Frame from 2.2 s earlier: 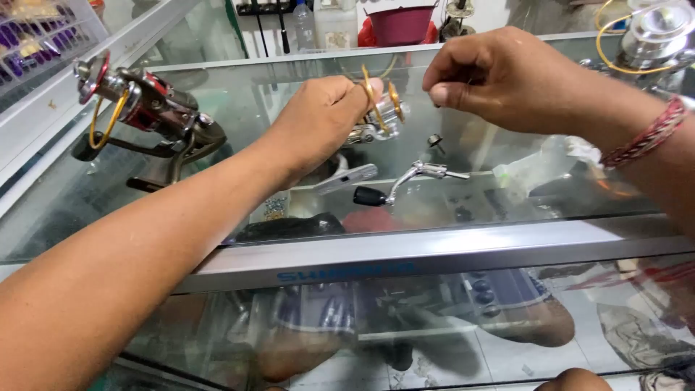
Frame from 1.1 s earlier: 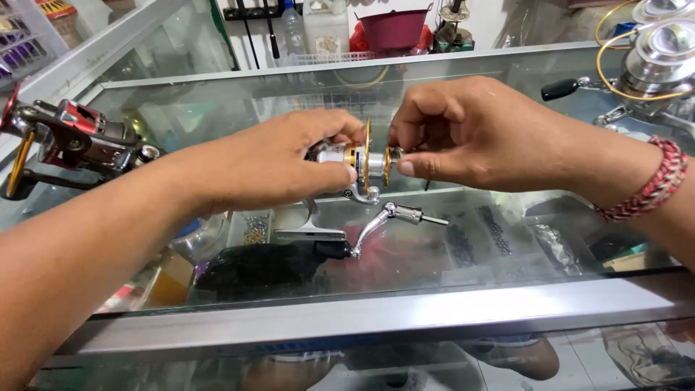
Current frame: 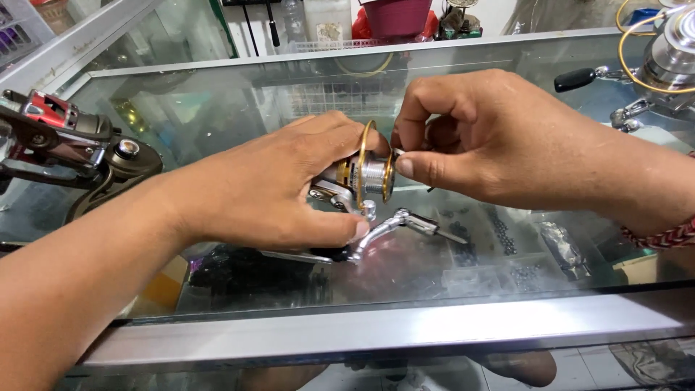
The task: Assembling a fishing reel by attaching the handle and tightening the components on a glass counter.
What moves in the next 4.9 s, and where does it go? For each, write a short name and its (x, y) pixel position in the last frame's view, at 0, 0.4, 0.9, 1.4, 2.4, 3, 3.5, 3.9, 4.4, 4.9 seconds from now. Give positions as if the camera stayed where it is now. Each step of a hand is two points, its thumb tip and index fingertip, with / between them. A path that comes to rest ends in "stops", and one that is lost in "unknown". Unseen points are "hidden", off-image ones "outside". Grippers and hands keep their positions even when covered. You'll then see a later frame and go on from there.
silver and gold spinning reel: (345, 176) (345, 170) (344, 160) stops
round silver drag knob: (399, 157) (405, 155) (401, 135) (408, 144) (408, 149) (403, 148) (408, 147) (408, 144) (405, 130) (408, 143)
left hand: (361, 229)/(383, 179) (370, 215)/(375, 161) (375, 197)/(378, 149) stops
right hand: (395, 167)/(419, 162) (396, 175)/(401, 142) (400, 157)/(413, 138) (426, 164)/(416, 148) (428, 158)/(427, 155) (415, 169)/(426, 163) (419, 167)/(415, 143) (428, 153)/(417, 144) (433, 137)/(436, 138) (429, 149)/(431, 152)

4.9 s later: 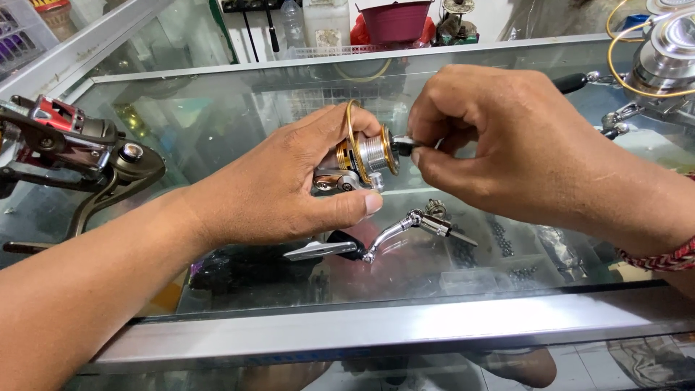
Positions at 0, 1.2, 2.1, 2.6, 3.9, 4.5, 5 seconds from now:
round silver drag knob: (404, 146) (400, 152) (414, 152) (410, 157) (411, 164) stops
left hand: (370, 200)/(378, 151) (371, 203)/(376, 156) (374, 202)/(387, 162) (365, 191)/(381, 167) (373, 196)/(374, 179) stops
right hand: (425, 151)/(426, 155) (397, 176)/(426, 181) (428, 168)/(434, 151) (424, 168)/(423, 156) (416, 185)/(426, 168) (420, 166)/(424, 166) (416, 183)/(423, 165)

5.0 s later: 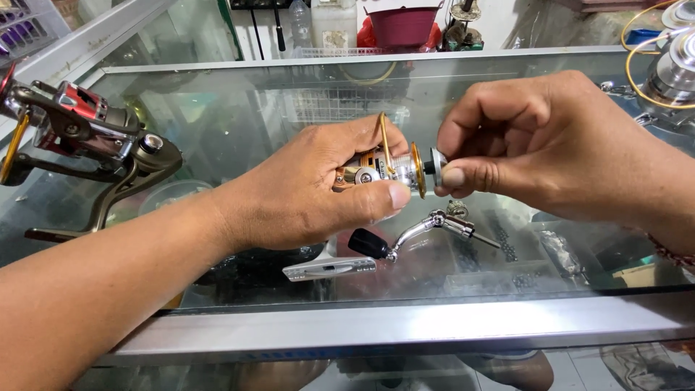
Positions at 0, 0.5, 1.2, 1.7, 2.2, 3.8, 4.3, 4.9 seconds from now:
silver and gold spinning reel: (369, 172) (368, 171) (369, 170) (379, 182) (363, 265) outside outside outside
round silver drag knob: (437, 166) (435, 167) (429, 167) (439, 177) (453, 237) outside outside outside
left hand: (404, 192)/(399, 180) (403, 190)/(396, 181) (406, 186)/(401, 177) (410, 206)/(400, 184) (411, 321)/(414, 252) outside unknown
right hand: (439, 184)/(445, 167) (441, 184)/(450, 164) (435, 183)/(435, 171) (441, 158)/(438, 134) (474, 265)/(454, 219) outside unknown

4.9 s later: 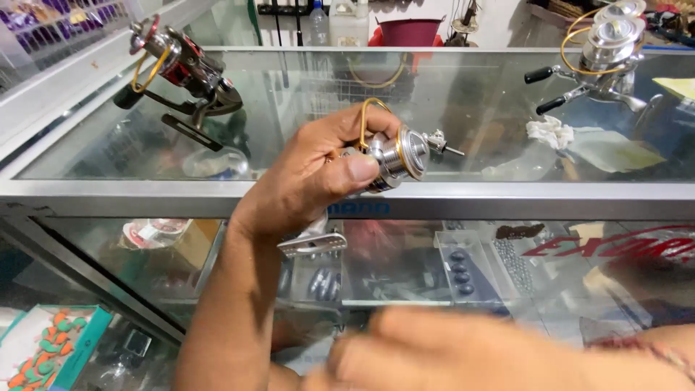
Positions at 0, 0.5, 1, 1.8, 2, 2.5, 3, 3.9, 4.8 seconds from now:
silver and gold spinning reel: (378, 160) (379, 164) (385, 165) (387, 165) (390, 164) (385, 164) (379, 120) (534, 62) (506, 77)
round silver drag knob: (416, 151) (426, 159) (428, 160) (428, 159) (426, 158) (431, 163) (410, 92) (578, 12) (538, 26)
chrome crank handle with black grip: (437, 144) (437, 144) (437, 144) (437, 144) (437, 144) (437, 144) (437, 144) (430, 149) (410, 134)
left hand: (369, 167)/(402, 154) (378, 170)/(411, 160) (388, 176)/(413, 167) (387, 167)/(409, 157) (387, 165)/(409, 158) (388, 167)/(408, 157) (397, 140)/(389, 105) (432, 153)/(448, 134) (427, 136)/(424, 125)
right hand: outside/(338, 375) (440, 163)/(434, 133) (436, 147)/(451, 167) (432, 164)/(426, 142) (445, 167)/(427, 163) (426, 199)/(407, 142) (478, 276)/(416, 205) (576, 115)/(589, 165) (554, 122)/(569, 170)

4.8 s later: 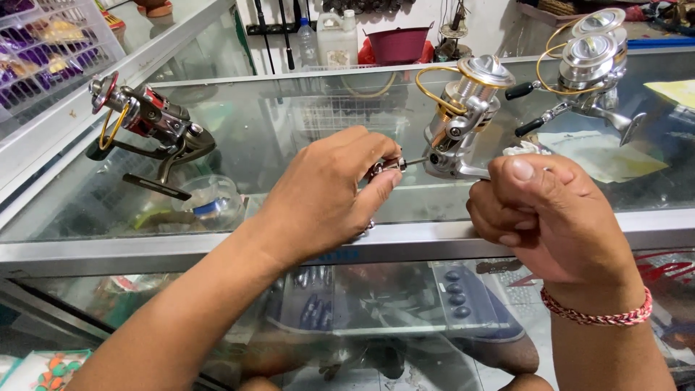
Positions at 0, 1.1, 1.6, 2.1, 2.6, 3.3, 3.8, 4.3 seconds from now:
silver and gold spinning reel: (462, 119) (463, 125) (467, 123) (469, 122) (460, 131) (441, 130) (374, 135) (357, 140)
round silver drag knob: (488, 67) (483, 78) (487, 82) (488, 82) (478, 91) (443, 87) (358, 106) (335, 108)
chrome crank handle with black grip: (375, 174) (390, 203) (392, 204) (399, 208) (414, 212) (383, 173) (328, 172) (315, 166)
small chrome handle screw cap: (404, 163) (404, 163) hidden hidden hidden hidden hidden (407, 146)
left hand: (392, 175)/(389, 163) (404, 183)/(391, 185) (412, 184)/(407, 189) (415, 182)/(408, 189) (435, 179)/(436, 182) (447, 119)/(411, 62) (367, 141)/(382, 115) (348, 142)/(366, 121)
right hand: (511, 169)/(536, 213) (502, 188)/(530, 229) (495, 194)/(533, 236) (494, 197)/(532, 238) (488, 208)/(531, 241) (414, 193)/(434, 230) (379, 230)/(356, 215) (411, 161)/(388, 154)

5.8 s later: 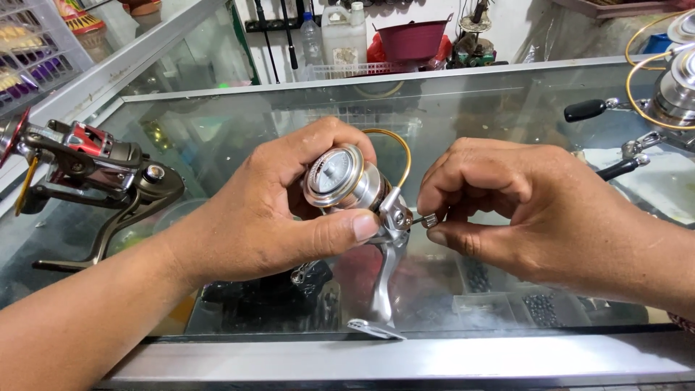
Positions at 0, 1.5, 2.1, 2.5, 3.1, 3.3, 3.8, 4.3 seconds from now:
small chrome handle screw cap: (429, 220) (418, 225) stops
right hand: (433, 235)/(424, 222) (424, 246)/(429, 220) (419, 244)/(433, 228) (424, 235)/(431, 226) (424, 249)/(427, 216) (417, 257)/(435, 233) (458, 244)/(422, 212) (455, 241)/(427, 215)

